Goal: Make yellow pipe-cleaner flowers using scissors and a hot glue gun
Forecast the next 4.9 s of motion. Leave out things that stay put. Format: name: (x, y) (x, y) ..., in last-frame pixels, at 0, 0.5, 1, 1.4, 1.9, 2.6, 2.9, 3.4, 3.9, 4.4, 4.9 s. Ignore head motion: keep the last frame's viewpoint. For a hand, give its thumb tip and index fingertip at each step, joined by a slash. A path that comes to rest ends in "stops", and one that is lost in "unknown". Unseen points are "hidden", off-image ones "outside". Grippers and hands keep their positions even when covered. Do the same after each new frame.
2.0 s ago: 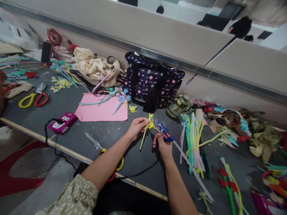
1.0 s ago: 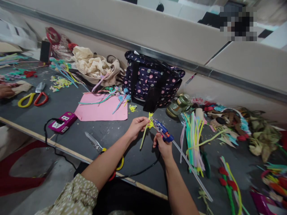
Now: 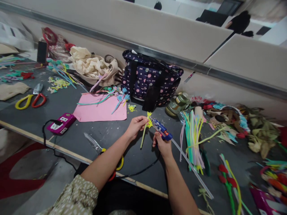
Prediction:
blue hot glue gun: (161, 130) (168, 126) (163, 124) (163, 123) (160, 123) (164, 125) (165, 125) (167, 125) (175, 125) (172, 127) (172, 127)
yellow pipe-cleaner flower stem: (144, 130) (143, 128) (142, 128) (143, 129) (143, 130) (144, 134) (145, 133) (146, 133) (139, 136) stops
left hand: (148, 119)/(149, 122) (145, 116)/(146, 118) (145, 116)/(146, 118) (147, 118)/(147, 119) (147, 118)/(147, 120) (152, 123)/(150, 125) (152, 124)/(150, 125) (152, 124)/(150, 124) (153, 128)/(151, 129) (153, 131)/(152, 132) (153, 132)/(152, 134)
right hand: (155, 132)/(154, 137) (159, 128)/(160, 129) (158, 128)/(162, 127) (159, 127)/(162, 126) (156, 127)/(160, 126) (155, 129)/(157, 128) (156, 128)/(158, 128) (157, 128)/(159, 128) (164, 128)/(164, 129) (162, 130)/(164, 128) (162, 130)/(163, 128)

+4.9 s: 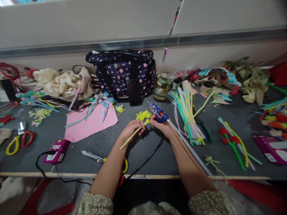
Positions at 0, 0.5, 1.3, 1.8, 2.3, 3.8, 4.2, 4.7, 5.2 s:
blue hot glue gun: (160, 114) (160, 114) (163, 113) (163, 113) hidden (159, 113) (150, 119) stops
yellow pipe-cleaner flower stem: (134, 134) (134, 134) (137, 125) (136, 134) (136, 135) (136, 121) (135, 120) (136, 122) (138, 122)
left hand: (144, 126)/(144, 128) (144, 125)/(144, 127) (137, 119)/(138, 120) (144, 123)/(144, 125) (145, 124)/(145, 126) (132, 115)/(133, 116) (132, 116)/(133, 116) (131, 115)/(133, 116) (131, 115)/(135, 113)

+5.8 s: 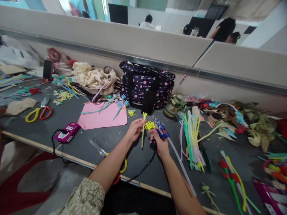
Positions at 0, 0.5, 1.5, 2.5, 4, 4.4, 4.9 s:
right hand: (153, 131)/(152, 132) (156, 133)/(154, 134) (154, 133)/(152, 135) (153, 133)/(151, 135) (152, 134)/(151, 135) (152, 133)/(151, 136) (153, 133)/(152, 138)

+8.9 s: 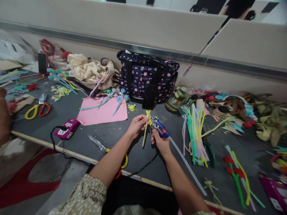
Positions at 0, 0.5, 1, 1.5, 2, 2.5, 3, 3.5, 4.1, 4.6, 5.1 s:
blue hot glue gun: (161, 128) (160, 129) (159, 128) (170, 123) (163, 119) (164, 119) (161, 122) (165, 122) (165, 122) (166, 122) (173, 121)
yellow pipe-cleaner flower stem: (145, 129) (145, 129) (144, 127) (141, 127) (142, 127) (142, 129) (144, 131) (144, 132) (144, 133) (143, 133) (138, 134)
left hand: (148, 118)/(148, 121) (148, 118)/(147, 120) (146, 116)/(146, 119) (144, 115)/(145, 118) (145, 116)/(146, 118) (148, 118)/(148, 120) (151, 121)/(150, 123) (152, 122)/(150, 124) (152, 122)/(151, 124) (153, 122)/(151, 124) (152, 127)/(151, 129)
right hand: (153, 130)/(152, 135) (152, 130)/(152, 135) (152, 129)/(152, 134) (162, 124)/(164, 124) (159, 125)/(161, 122) (158, 124)/(161, 123) (155, 126)/(157, 125) (158, 125)/(160, 125) (158, 126)/(160, 126) (157, 125)/(160, 126) (164, 125)/(164, 125)

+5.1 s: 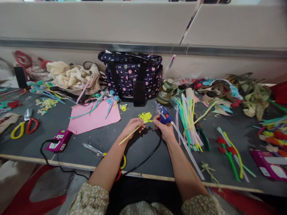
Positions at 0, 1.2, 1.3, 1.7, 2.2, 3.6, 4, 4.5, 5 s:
blue hot glue gun: (164, 115) (160, 116) (160, 116) (160, 117) (160, 117) (158, 119) (154, 122) stops
yellow pipe-cleaner flower stem: (132, 133) (132, 134) (133, 134) (133, 134) (133, 134) (136, 124) stops
left hand: (144, 124)/(144, 126) (145, 126)/(145, 129) (145, 127)/(145, 129) (145, 127)/(145, 129) (145, 128)/(145, 129) (139, 116)/(139, 117) stops
right hand: (155, 120)/(156, 119) (152, 122)/(154, 121) (152, 122)/(154, 121) (152, 123)/(153, 120) (152, 123)/(153, 120) (153, 122)/(149, 126) (148, 125)/(146, 129) (147, 126)/(146, 130) (147, 125)/(148, 131)

